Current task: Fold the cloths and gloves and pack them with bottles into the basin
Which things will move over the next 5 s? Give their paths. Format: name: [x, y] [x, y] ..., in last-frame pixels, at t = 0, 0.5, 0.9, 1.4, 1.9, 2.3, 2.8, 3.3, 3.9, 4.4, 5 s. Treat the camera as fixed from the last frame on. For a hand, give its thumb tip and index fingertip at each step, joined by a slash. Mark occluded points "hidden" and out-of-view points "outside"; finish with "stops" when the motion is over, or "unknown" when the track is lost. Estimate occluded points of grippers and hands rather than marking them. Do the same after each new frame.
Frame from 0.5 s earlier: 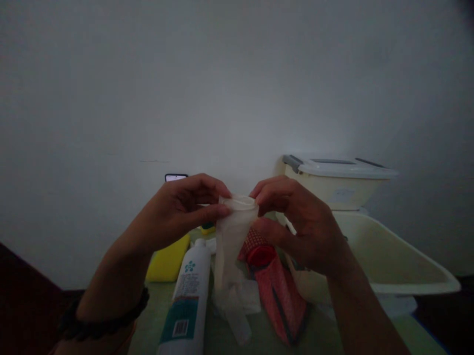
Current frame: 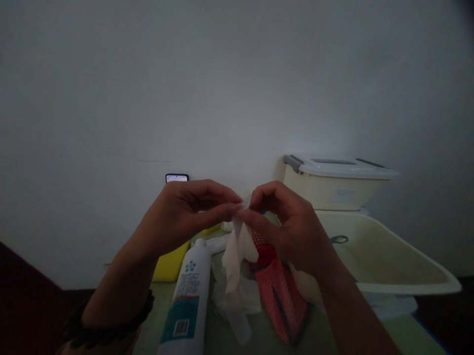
white latex glove: [236, 245] [235, 249] [236, 243] [235, 242] [240, 245] [248, 239] [242, 244] [229, 243] [239, 239] [232, 244] [232, 248]
left hand: [237, 210]/[238, 204] [243, 210]/[230, 207] [228, 199]/[225, 182] [221, 202]/[215, 196] [221, 204]/[221, 196] [231, 188]/[225, 186] [230, 195]/[226, 189] [222, 201]/[224, 194] [232, 201]/[223, 190] [237, 211]/[242, 198] [241, 214]/[240, 205]
right hand: [241, 215]/[254, 209] [237, 222]/[249, 211] [265, 203]/[261, 199] [263, 215]/[268, 219] [268, 203]/[275, 207] [273, 193]/[285, 186] [265, 210]/[268, 196] [249, 222]/[246, 204] [255, 200]/[263, 204] [250, 209]/[246, 197] [248, 216]/[236, 203]

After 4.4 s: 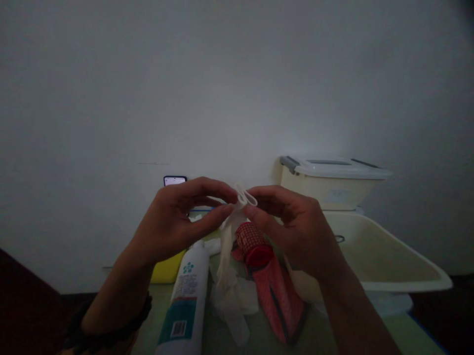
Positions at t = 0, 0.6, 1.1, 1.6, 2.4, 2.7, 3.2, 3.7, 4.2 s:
white latex glove: [227, 245] [227, 248] [227, 250] [226, 250] [231, 245] [234, 246] [251, 228] [274, 231] [274, 235]
left hand: [232, 212]/[237, 200] [236, 215]/[236, 207] [233, 216]/[236, 213] [228, 213]/[231, 214] [233, 216]/[233, 204] [241, 209]/[236, 207] [268, 249]/[265, 237] [265, 267]/[270, 260] [269, 265]/[279, 253]
right hand: [245, 210]/[242, 199] [243, 217]/[231, 205] [244, 221]/[230, 207] [246, 216]/[231, 207] [252, 213]/[240, 213] [244, 215]/[244, 207] [268, 188]/[269, 186] [315, 167]/[313, 166] [287, 183]/[285, 177]

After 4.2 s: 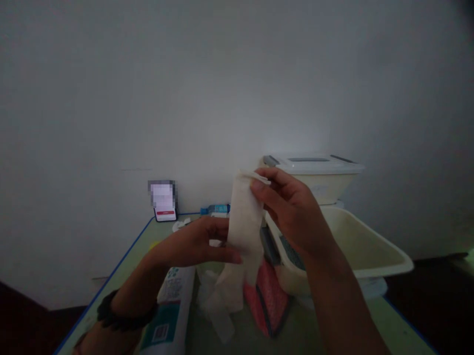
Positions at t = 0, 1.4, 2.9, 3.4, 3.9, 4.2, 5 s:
white latex glove: [244, 234] [202, 218] [228, 220] [223, 219] [224, 220] [216, 221] [214, 224]
left hand: [243, 263]/[254, 250] [203, 191]/[211, 189] [213, 202]/[214, 201] [210, 198]/[199, 191] [202, 188]/[212, 200] [208, 193]/[205, 196] [202, 193]/[198, 192]
right hand: [252, 184]/[253, 178] [225, 253]/[213, 255] [237, 192]/[238, 203] [233, 197]/[233, 206] [234, 193]/[227, 195] [230, 199]/[226, 199] [233, 192]/[233, 193]

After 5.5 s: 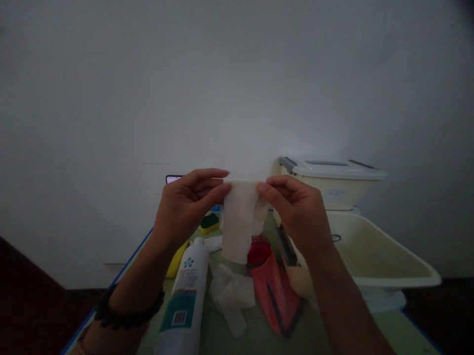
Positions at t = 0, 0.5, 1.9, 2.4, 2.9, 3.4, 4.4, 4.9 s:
white latex glove: [241, 218] [238, 223] [243, 206] [245, 216] [244, 219] [243, 217] [241, 209] [240, 212]
left hand: [232, 188]/[227, 175] [230, 186]/[229, 184] [235, 206]/[235, 201] [229, 197]/[232, 189] [230, 206]/[233, 196] [224, 198]/[229, 191] [233, 207]/[234, 190] [238, 205]/[237, 197]
right hand: [257, 185]/[259, 191] [244, 201]/[252, 188] [249, 208]/[244, 193] [253, 212]/[248, 186] [253, 204]/[251, 197] [254, 205]/[249, 175] [250, 194]/[247, 198] [253, 193]/[249, 191]

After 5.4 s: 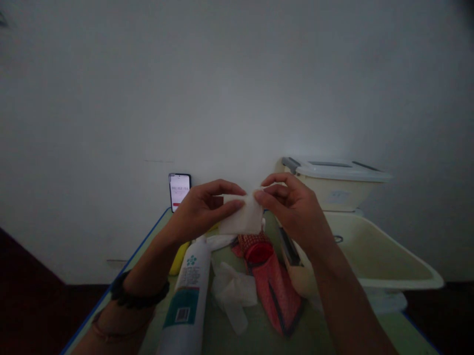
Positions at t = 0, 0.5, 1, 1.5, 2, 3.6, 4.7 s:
white latex glove: [244, 214] [238, 213] [243, 209] [242, 201] [242, 200] [265, 195] [368, 218]
left hand: [243, 206]/[245, 198] [240, 199]/[237, 193] [243, 223]/[242, 197] [245, 216]/[248, 207] [248, 213]/[249, 209] [256, 204]/[249, 201] [303, 232]/[287, 222]
right hand: [255, 194]/[258, 188] [249, 200]/[244, 199] [250, 200]/[250, 201] [248, 200]/[248, 192] [246, 203]/[245, 193] [263, 198]/[260, 187] [360, 214]/[345, 203]

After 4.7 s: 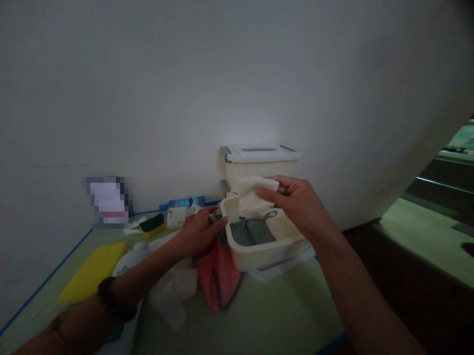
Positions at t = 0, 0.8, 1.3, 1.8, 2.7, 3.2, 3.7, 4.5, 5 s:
white latex glove: [256, 193] [245, 202] [237, 207] [243, 216] [242, 218] [245, 222] [243, 222] [253, 223] [271, 219]
cream plastic basin: [265, 230] [241, 236] [218, 234] [221, 240] [222, 241] [222, 240] [222, 242] [233, 244] [269, 231]
left hand: [229, 217]/[223, 211] [186, 223]/[181, 213] [172, 215]/[165, 190] [181, 221]/[173, 193] [184, 224]/[179, 196] [182, 221]/[177, 195] [183, 221]/[179, 196] [188, 220]/[182, 196] [230, 218]/[219, 196]
right hand: [256, 192]/[252, 184] [246, 197]/[242, 193] [239, 204]/[232, 202] [241, 209]/[243, 203] [244, 217]/[245, 207] [254, 203]/[250, 201] [251, 227]/[249, 228] [261, 219]/[260, 220] [275, 214]/[278, 218]

